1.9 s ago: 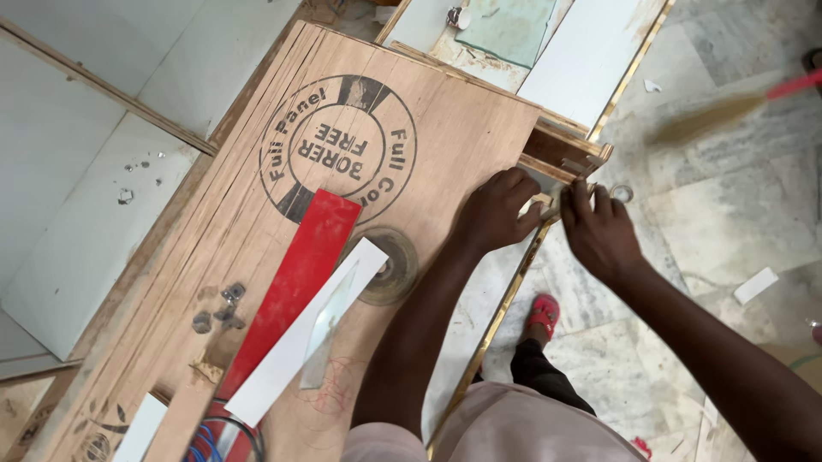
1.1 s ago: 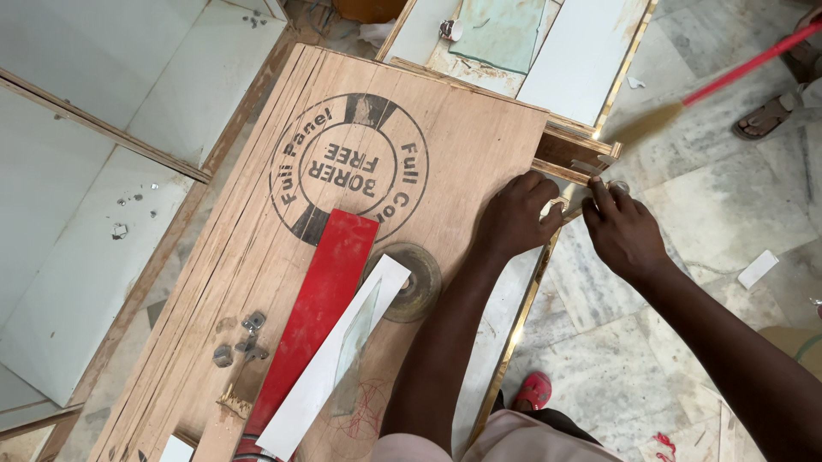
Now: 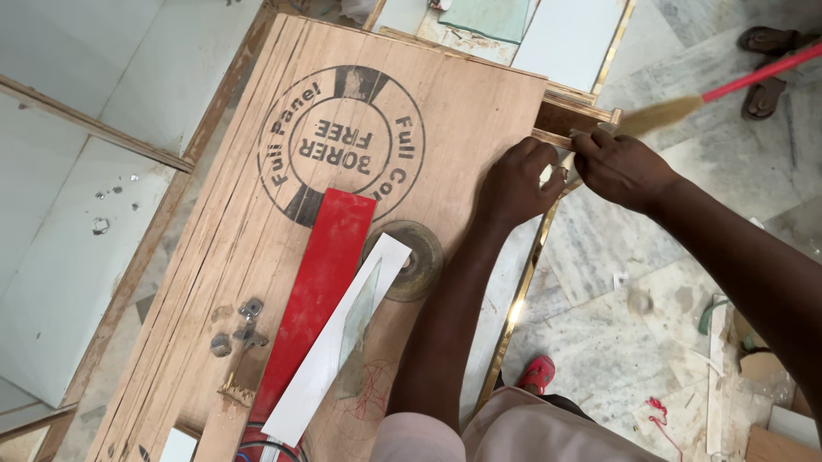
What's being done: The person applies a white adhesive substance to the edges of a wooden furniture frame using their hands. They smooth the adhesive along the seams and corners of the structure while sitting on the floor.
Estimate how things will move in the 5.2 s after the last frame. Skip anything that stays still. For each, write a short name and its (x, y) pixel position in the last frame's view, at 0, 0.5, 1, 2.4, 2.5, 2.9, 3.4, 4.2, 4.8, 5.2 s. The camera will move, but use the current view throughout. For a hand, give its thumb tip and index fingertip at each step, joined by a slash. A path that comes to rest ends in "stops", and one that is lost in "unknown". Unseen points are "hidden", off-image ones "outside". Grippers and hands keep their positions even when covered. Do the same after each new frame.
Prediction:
crumpled ball of masking tape: (548, 173) (545, 174) (546, 179) (521, 183) (522, 182) (522, 174) (515, 157) (540, 160) (683, 205) (744, 268)
left hand: (559, 172)/(549, 164) (557, 171)/(547, 164) (557, 179)/(549, 168) (535, 178)/(529, 170) (535, 178)/(529, 170) (535, 169)/(529, 161) (530, 152)/(524, 144) (555, 158)/(550, 146) (683, 196)/(684, 173) (744, 264)/(741, 252)
right hand: (592, 170)/(599, 163) (596, 171)/(597, 158) (587, 177)/(583, 168) (592, 168)/(591, 164) (591, 153)/(589, 150) (590, 131)/(588, 127) (604, 110)/(604, 105) (626, 67)/(620, 66) (708, 232)/(726, 223) (755, 286)/(772, 283)

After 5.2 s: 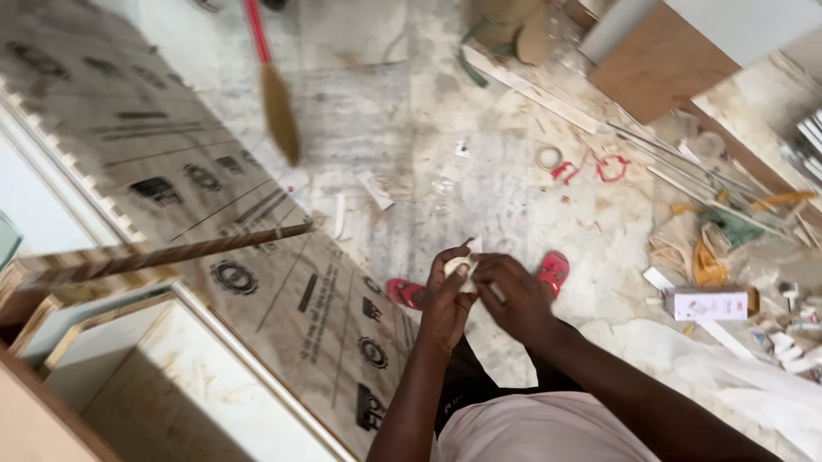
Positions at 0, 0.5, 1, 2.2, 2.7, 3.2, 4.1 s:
crumpled ball of masking tape: (460, 272) (502, 333) (511, 385) (632, 301) (704, 313) (617, 222) outside
roll of masking tape: (550, 158) (550, 158) (511, 274) outside outside (764, 179) outside
left hand: (461, 267)/(462, 252) (516, 342)/(505, 331) (524, 382)/(515, 371) (653, 310)/(627, 284) (751, 339)/(668, 279) (672, 250)/(584, 200) outside
right hand: (475, 286)/(478, 275) (528, 328)/(522, 324) (518, 299)/(514, 293) (667, 322)/(677, 299) (762, 348)/(760, 294) (659, 252)/(662, 150) outside

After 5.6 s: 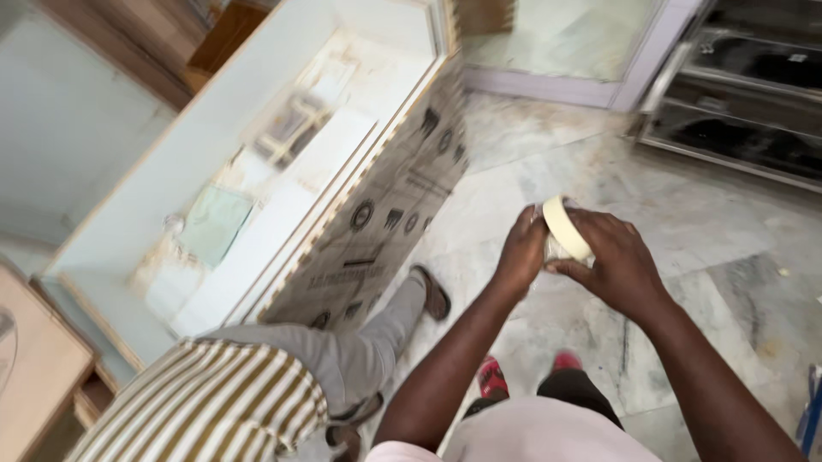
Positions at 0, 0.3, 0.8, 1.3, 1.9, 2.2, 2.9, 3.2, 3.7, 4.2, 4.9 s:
crumpled ball of masking tape: (555, 248) (502, 245) (411, 297) (309, 416) outside outside outside outside outside outside outside
roll of masking tape: (566, 230) (517, 223) (430, 229) (356, 308) (268, 366) (199, 374) outside outside outside outside (206, 449)
clear plastic film scrap: hidden (502, 271) (439, 283) (312, 388) (267, 434) (190, 460) outside outside outside hidden hidden
left hand: (542, 214)/(556, 207) (475, 216)/(495, 215) (438, 307)/(389, 281) (323, 403)/(284, 406) outside outside/(216, 459) outside outside outside outside outside
right hand: (552, 273)/(560, 217) (507, 270)/(502, 221) (412, 259)/(407, 251) (349, 377)/(328, 353) (244, 438)/(240, 428) (160, 445)/(155, 436) outside outside outside outside outside

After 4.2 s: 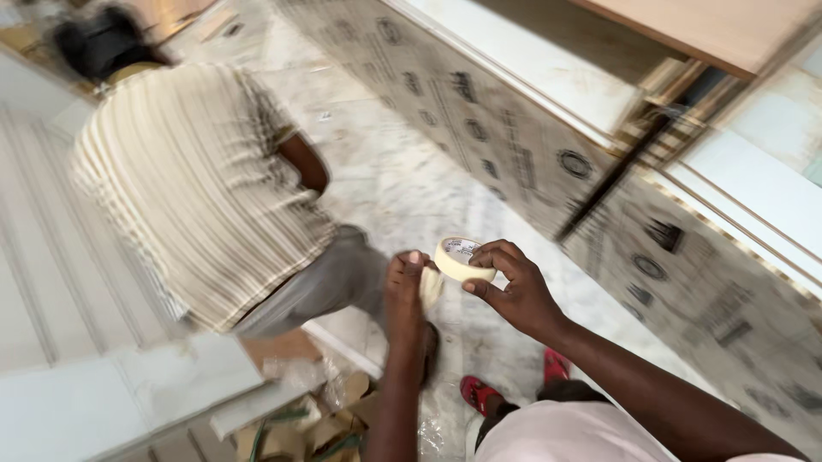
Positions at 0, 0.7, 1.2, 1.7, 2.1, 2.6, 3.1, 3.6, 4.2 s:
crumpled ball of masking tape: (430, 284) (566, 281) (502, 229) (443, 225) (418, 165) (409, 177) (382, 254) (421, 247) (561, 277)
roll of masking tape: (465, 259) (639, 245) (560, 228) (576, 87) (656, 65) stops
left hand: (413, 255)/(425, 258) (568, 257)/(574, 261) (517, 223)/(511, 220) (450, 216)/(457, 213) (423, 155)/(422, 154) (404, 158)/(418, 166) (379, 226)/(395, 237) (381, 251)/(397, 258) (425, 294)/(431, 301)
right hand: (465, 287)/(474, 269) (594, 284)/(598, 282) (551, 256)/(560, 255) (599, 122)/(589, 127) (513, 196)/(512, 204) (542, 243)/(540, 247) (366, 253)/(384, 234) (401, 254)/(418, 244) (552, 274)/(564, 268)

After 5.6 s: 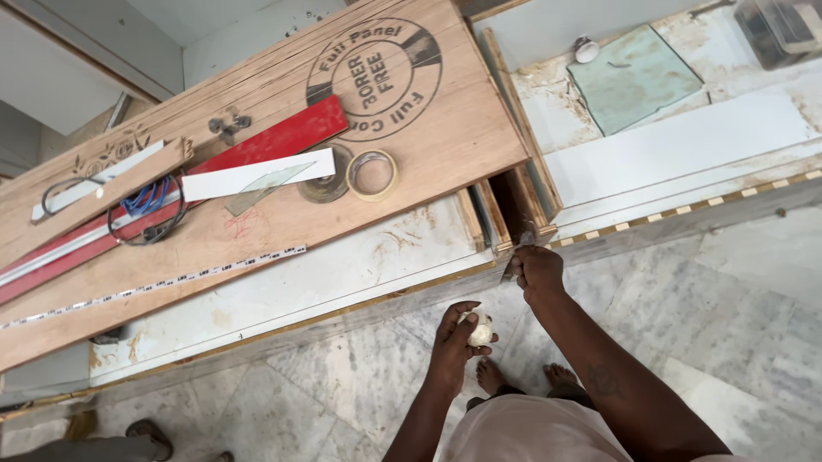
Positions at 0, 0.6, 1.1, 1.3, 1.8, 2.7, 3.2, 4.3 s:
crumpled ball of masking tape: (479, 329) (462, 316) (476, 308) (477, 308) (441, 296) (452, 316) (496, 261) (449, 272)
left hand: (473, 315)/(479, 306) (456, 303)/(462, 294) (473, 294)/(479, 285) (474, 294)/(481, 285) (440, 292)/(443, 278) (456, 292)/(455, 298) (496, 239)/(492, 249) (433, 261)/(443, 248)
right hand: (516, 249)/(518, 254) (532, 245)/(523, 246) (531, 266)/(542, 247) (534, 261)/(541, 260) (482, 270)/(489, 278) (505, 252)/(504, 244) (507, 235)/(506, 230) (446, 234)/(447, 227)

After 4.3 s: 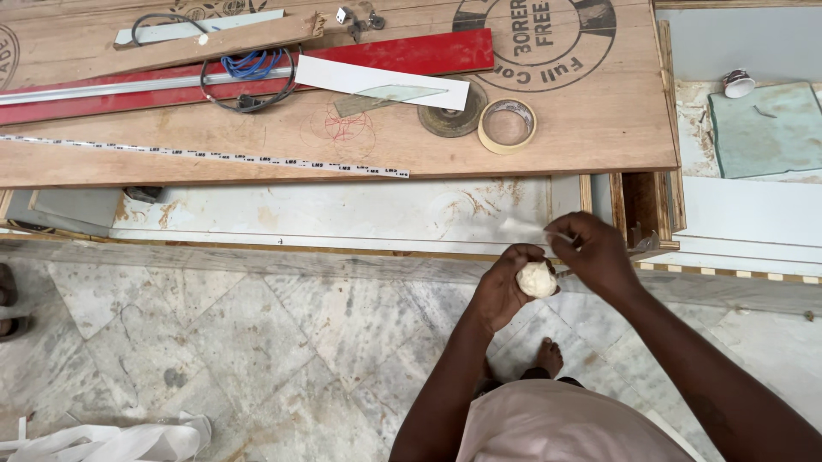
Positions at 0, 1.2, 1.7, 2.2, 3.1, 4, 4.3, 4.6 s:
crumpled ball of masking tape: (537, 278) (521, 265) (546, 327) (578, 349) (636, 277) (625, 290) stops
left hand: (524, 263)/(535, 253) (506, 256)/(514, 249) (524, 300)/(550, 312) (554, 323)/(571, 323) (601, 257)/(611, 233) (605, 255)/(613, 234) (610, 255)/(617, 244) (610, 254)/(615, 240)
right hand: (551, 239)/(551, 232) (545, 289)/(539, 274) (540, 345)/(547, 298) (572, 352)/(573, 324) (634, 273)/(626, 262) (625, 282)/(642, 255) stops

